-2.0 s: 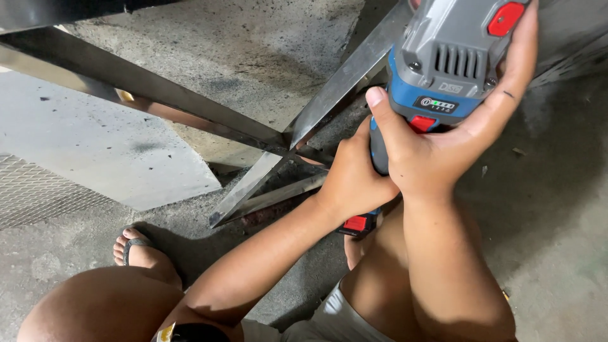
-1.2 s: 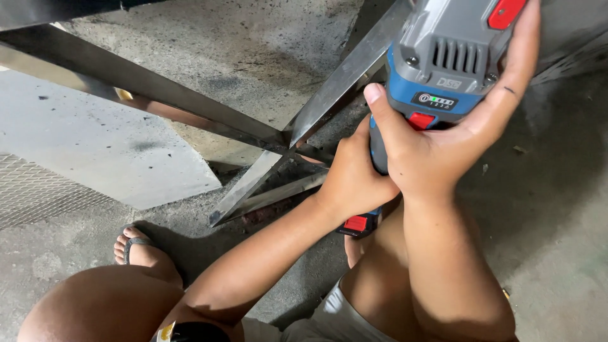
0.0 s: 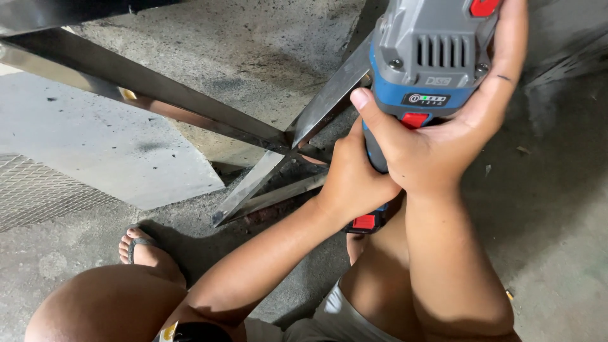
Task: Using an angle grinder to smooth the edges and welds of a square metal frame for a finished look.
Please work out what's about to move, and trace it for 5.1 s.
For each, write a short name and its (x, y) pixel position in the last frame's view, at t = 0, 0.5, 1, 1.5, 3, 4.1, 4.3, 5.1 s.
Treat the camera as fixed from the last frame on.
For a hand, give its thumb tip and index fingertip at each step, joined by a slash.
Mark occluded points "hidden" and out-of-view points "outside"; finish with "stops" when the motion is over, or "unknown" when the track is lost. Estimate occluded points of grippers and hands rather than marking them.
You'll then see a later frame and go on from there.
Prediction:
blue and gray cordless angle grinder: (424, 92) (476, 70) (471, 79) (451, 76) (413, 87) (401, 91) (410, 89) (415, 90)
left hand: (406, 163)/(388, 110) (432, 153)/(414, 112) (437, 159)/(419, 111) (431, 154)/(412, 99) (418, 153)/(396, 113) (408, 155)/(385, 112) (411, 155)/(384, 105) (414, 157)/(392, 112)
right hand: (366, 86)/(513, 7) (489, 89)/(568, 4) (509, 64)/(504, 18) (478, 63)/(486, 16) (426, 90)/(459, 14) (413, 96)/(436, 12) (421, 91)/(440, 25) (426, 95)/(446, 28)

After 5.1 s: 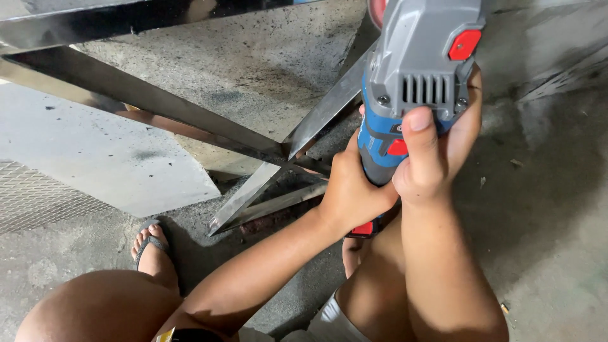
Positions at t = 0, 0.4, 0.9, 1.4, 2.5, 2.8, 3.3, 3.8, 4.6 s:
blue and gray cordless angle grinder: (407, 108) (418, 106) (423, 104) (414, 112) (419, 112) (426, 107) (402, 115) (423, 106) (443, 98)
left hand: (406, 172)/(386, 127) (410, 173)/(389, 127) (410, 172)/(398, 136) (410, 174)/(389, 130) (414, 175)/(394, 132) (415, 177)/(402, 136) (407, 174)/(385, 133) (411, 175)/(394, 132) (419, 173)/(407, 129)
right hand: (416, 117)/(436, 51) (431, 108)/(448, 52) (437, 105)/(456, 56) (422, 117)/(441, 58) (431, 115)/(447, 60) (441, 108)/(463, 57) (412, 124)/(431, 59) (439, 108)/(454, 56) (462, 96)/(467, 50)

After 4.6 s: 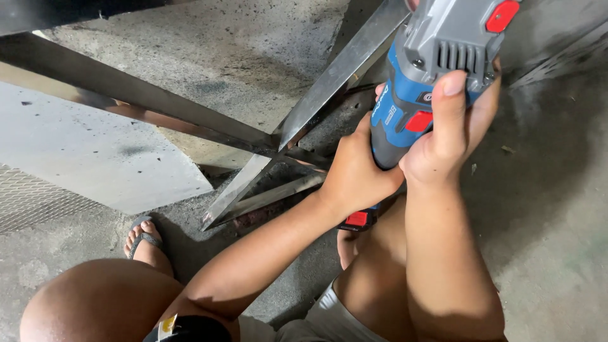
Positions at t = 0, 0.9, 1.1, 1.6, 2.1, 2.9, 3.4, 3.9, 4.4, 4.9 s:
blue and gray cordless angle grinder: (429, 82) (424, 87) (420, 87) (439, 80) (438, 80) (423, 80) (417, 83) (427, 77) (426, 83) (425, 83)
left hand: (408, 160)/(395, 116) (407, 161)/(395, 121) (408, 161)/(391, 117) (411, 161)/(400, 122) (412, 157)/(401, 118) (407, 160)/(393, 115) (409, 159)/(376, 91) (409, 156)/(395, 108) (410, 158)/(387, 101) (412, 159)/(391, 100)
right hand: (447, 78)/(452, 31) (440, 85)/(454, 40) (433, 88)/(450, 36) (459, 75)/(463, 41) (462, 74)/(468, 36) (444, 76)/(455, 31) (434, 78)/(451, 25) (448, 72)/(454, 33) (443, 78)/(457, 27) (442, 79)/(457, 25)

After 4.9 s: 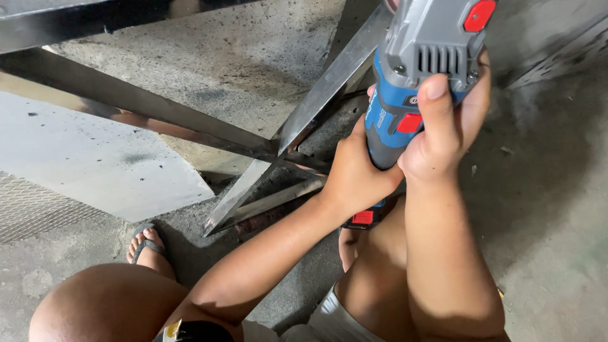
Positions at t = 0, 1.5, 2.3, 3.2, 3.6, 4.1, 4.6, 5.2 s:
blue and gray cordless angle grinder: (417, 85) (419, 88) (435, 83) (399, 91) (419, 83) (414, 89) (371, 111) (305, 129)
left hand: (407, 159)/(385, 103) (407, 160)/(389, 119) (408, 164)/(397, 122) (399, 157)/(365, 96) (399, 163)/(387, 125) (384, 174)/(377, 135) (342, 190)/(329, 162) (312, 199)/(310, 150)
right hand: (430, 81)/(444, 30) (434, 86)/(446, 43) (459, 77)/(487, 45) (415, 88)/outside (442, 75)/(509, 2) (429, 86)/(491, 26) (318, 111)/(432, 56) (251, 145)/(344, 47)

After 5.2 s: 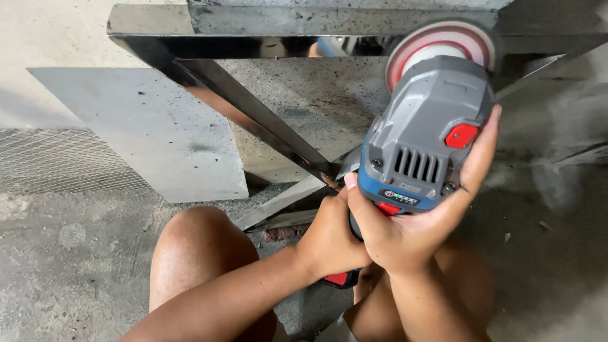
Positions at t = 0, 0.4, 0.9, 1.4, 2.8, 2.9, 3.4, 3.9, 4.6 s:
blue and gray cordless angle grinder: (409, 171) (403, 176) (426, 173) (396, 175) (388, 179) (388, 179) (424, 179) (407, 176) (416, 175)
left hand: (385, 233)/(394, 187) (383, 235)/(390, 192) (391, 240)/(387, 186) (379, 235)/(386, 203) (380, 230)/(386, 206) (381, 228)/(388, 204) (396, 241)/(400, 190) (386, 239)/(395, 200) (385, 233)/(372, 208)
right hand: (359, 173)/(497, 118) (348, 179)/(491, 121) (369, 181)/(516, 119) (340, 181)/(479, 119) (333, 190)/(463, 114) (333, 189)/(463, 113) (367, 185)/(507, 126) (346, 186)/(490, 122) (351, 182)/(498, 126)

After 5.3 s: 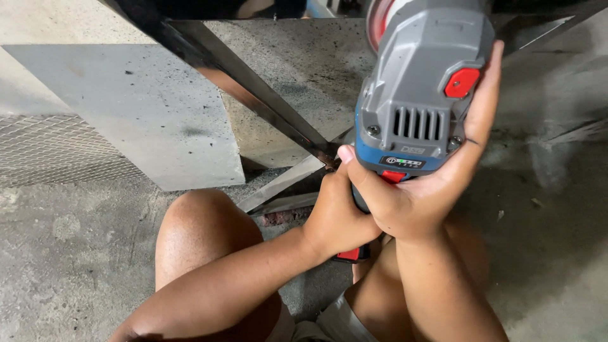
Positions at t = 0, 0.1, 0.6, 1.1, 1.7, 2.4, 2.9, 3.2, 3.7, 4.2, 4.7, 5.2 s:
blue and gray cordless angle grinder: (409, 135) (421, 133) (405, 133) (381, 134) (450, 127) (389, 133) (396, 131) (407, 133) (444, 142) (415, 139) (374, 140) (386, 136)
left hand: (386, 202)/(390, 165) (393, 203)/(389, 157) (387, 201)/(388, 162) (381, 193)/(380, 160) (406, 202)/(397, 154) (383, 197)/(384, 159) (377, 201)/(383, 160) (377, 205)/(378, 158) (403, 223)/(395, 165) (395, 216)/(387, 170) (374, 211)/(363, 177) (377, 214)/(368, 180)
right hand: (348, 146)/(498, 56) (359, 142)/(513, 63) (344, 143)/(494, 57) (324, 148)/(468, 48) (386, 129)/(553, 68) (327, 144)/(476, 48) (330, 143)/(487, 51) (343, 142)/(498, 71) (441, 155)/(554, 90) (405, 156)/(517, 69) (357, 164)/(459, 58) (372, 155)/(477, 63)

